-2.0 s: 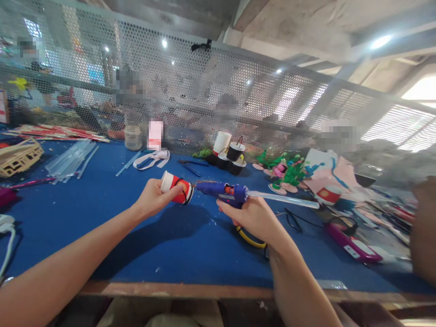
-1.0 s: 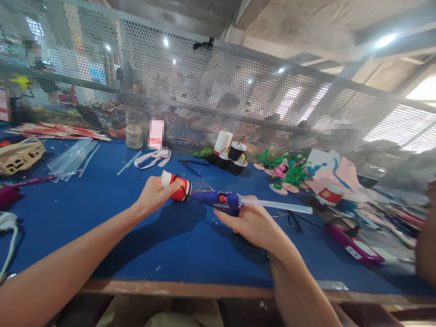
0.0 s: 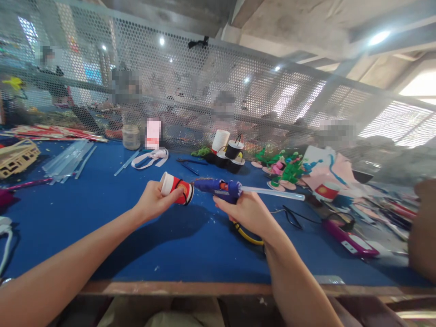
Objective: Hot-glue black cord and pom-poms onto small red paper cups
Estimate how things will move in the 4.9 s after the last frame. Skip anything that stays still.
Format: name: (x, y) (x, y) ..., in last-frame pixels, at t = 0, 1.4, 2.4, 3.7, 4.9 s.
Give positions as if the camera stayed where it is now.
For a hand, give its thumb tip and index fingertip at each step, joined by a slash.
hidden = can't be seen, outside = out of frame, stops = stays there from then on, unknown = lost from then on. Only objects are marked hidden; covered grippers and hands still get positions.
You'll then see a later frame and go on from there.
small red paper cup: (177, 189) (181, 196) (184, 199) (183, 195) (172, 186)
black cord: (189, 193) (192, 202) (200, 185) (197, 193) (185, 186)
left hand: (184, 190)/(171, 201) (187, 198)/(176, 209) (194, 198)/(188, 203) (191, 196)/(186, 200) (180, 179)/(178, 184)
right hand: (215, 198)/(222, 209) (182, 182)/(184, 186) (202, 169)/(203, 171) (192, 181)/(193, 182) (188, 191)/(187, 195)

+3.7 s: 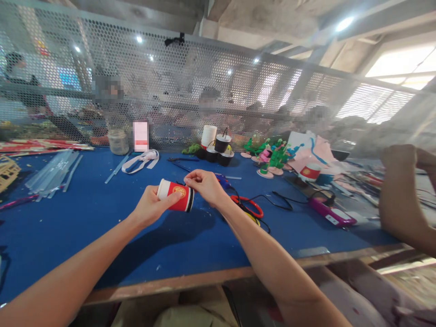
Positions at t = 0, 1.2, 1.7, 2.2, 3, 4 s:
small red paper cup: (176, 195) (164, 188) (165, 188) (165, 188) (169, 186) (172, 194)
black cord: (190, 192) (177, 186) (177, 186) (177, 187) (184, 188) (182, 196)
left hand: (183, 195)/(179, 199) (172, 180)/(170, 185) (172, 181)/(171, 188) (172, 182)/(171, 189) (178, 189)/(175, 192) (182, 189)/(180, 194)
right hand: (184, 180)/(186, 181) (181, 190)/(180, 195) (181, 191)/(181, 196) (182, 192)/(181, 197) (184, 180)/(186, 185) (185, 187)/(174, 180)

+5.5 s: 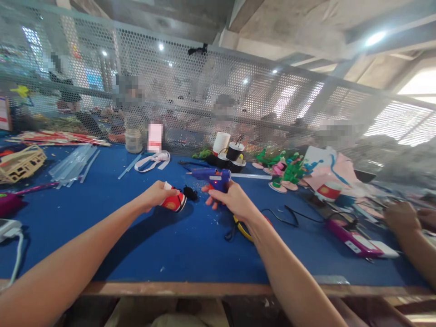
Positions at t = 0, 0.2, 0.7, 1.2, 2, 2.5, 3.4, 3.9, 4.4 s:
blue hot glue gun: (215, 178) (210, 189) (207, 196) (205, 198) (205, 199) (206, 198) (207, 196) stops
right hand: (208, 189)/(209, 188) (203, 201)/(205, 205) (203, 205)/(211, 214) stops

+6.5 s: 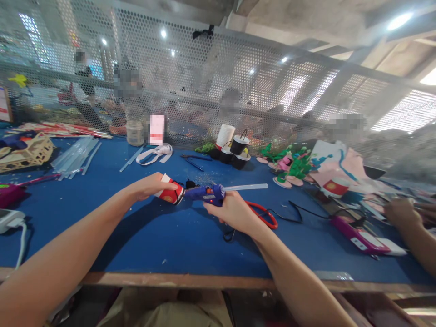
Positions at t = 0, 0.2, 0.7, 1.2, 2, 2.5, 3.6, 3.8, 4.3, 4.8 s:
small red paper cup: (171, 190) (171, 190) (171, 190) (172, 190) (172, 190) (172, 191) (175, 182) (178, 183) (181, 185) (182, 187)
blue hot glue gun: (209, 194) (206, 196) (208, 195) (211, 189) (209, 188) (211, 188) (220, 179) (227, 179) (227, 179) hidden
black cord: (189, 184) (189, 184) (189, 184) (189, 184) (189, 184) (189, 184) (189, 184) (189, 184) (195, 183) (200, 181)
left hand: (179, 188)/(171, 190) (179, 188)/(171, 191) (179, 189)/(172, 191) (182, 189)/(172, 192) (180, 191)/(170, 192) (181, 189)/(173, 193) (182, 179)/(179, 183) (185, 184)/(178, 190) (192, 194)/(186, 199) (192, 185)/(187, 187)
right hand: (206, 204)/(213, 214) (206, 205)/(215, 215) (206, 204)/(212, 214) (208, 199)/(213, 209) (207, 197)/(212, 207) (207, 198)/(212, 208) (216, 174)/(220, 178) (196, 171)/(199, 180) (191, 184)/(192, 188) (200, 174)/(198, 171)

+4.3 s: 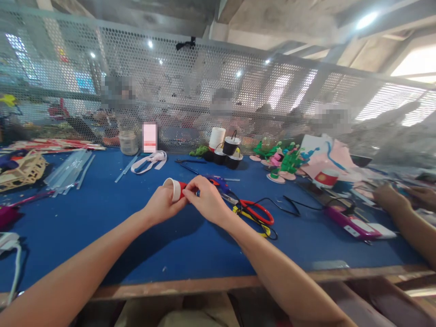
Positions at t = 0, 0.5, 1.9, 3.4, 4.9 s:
small red paper cup: (176, 191) (178, 193) (182, 198) (177, 191) (175, 193)
left hand: (188, 199)/(183, 204) (187, 190)/(183, 193) (190, 197)/(186, 199) (184, 184)/(181, 188) (183, 185)/(181, 189)
right hand: (186, 190)/(188, 193) (194, 179)/(192, 176) (192, 184)/(190, 183) (195, 181)/(195, 186) (188, 194)/(189, 199)

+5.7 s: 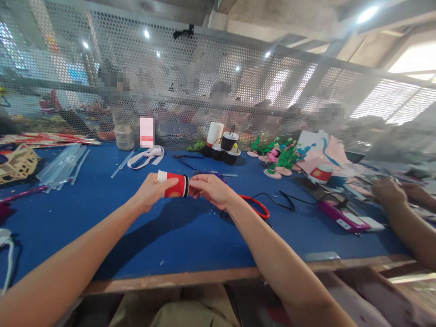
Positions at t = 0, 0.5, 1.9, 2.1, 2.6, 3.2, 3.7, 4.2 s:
small red paper cup: (174, 185) (172, 186) (181, 197) (181, 196) (182, 197) (183, 205) (182, 216) (180, 206)
black cord: (187, 186) (187, 185) (191, 198) (191, 194) (188, 190) (185, 199) (184, 188) (186, 177)
left hand: (181, 182)/(180, 185) (178, 173)/(180, 181) (191, 193)/(185, 197) (191, 195)/(183, 198) (193, 197)/(184, 200) (189, 208)/(181, 212) (189, 219)/(186, 221) (189, 205)/(185, 207)
right hand: (186, 183)/(189, 188) (185, 186)/(190, 189) (187, 179)/(174, 190) (191, 173)/(175, 184) (191, 175)/(179, 181) (189, 173)/(178, 185) (186, 194)/(180, 182) (187, 164)/(180, 166)

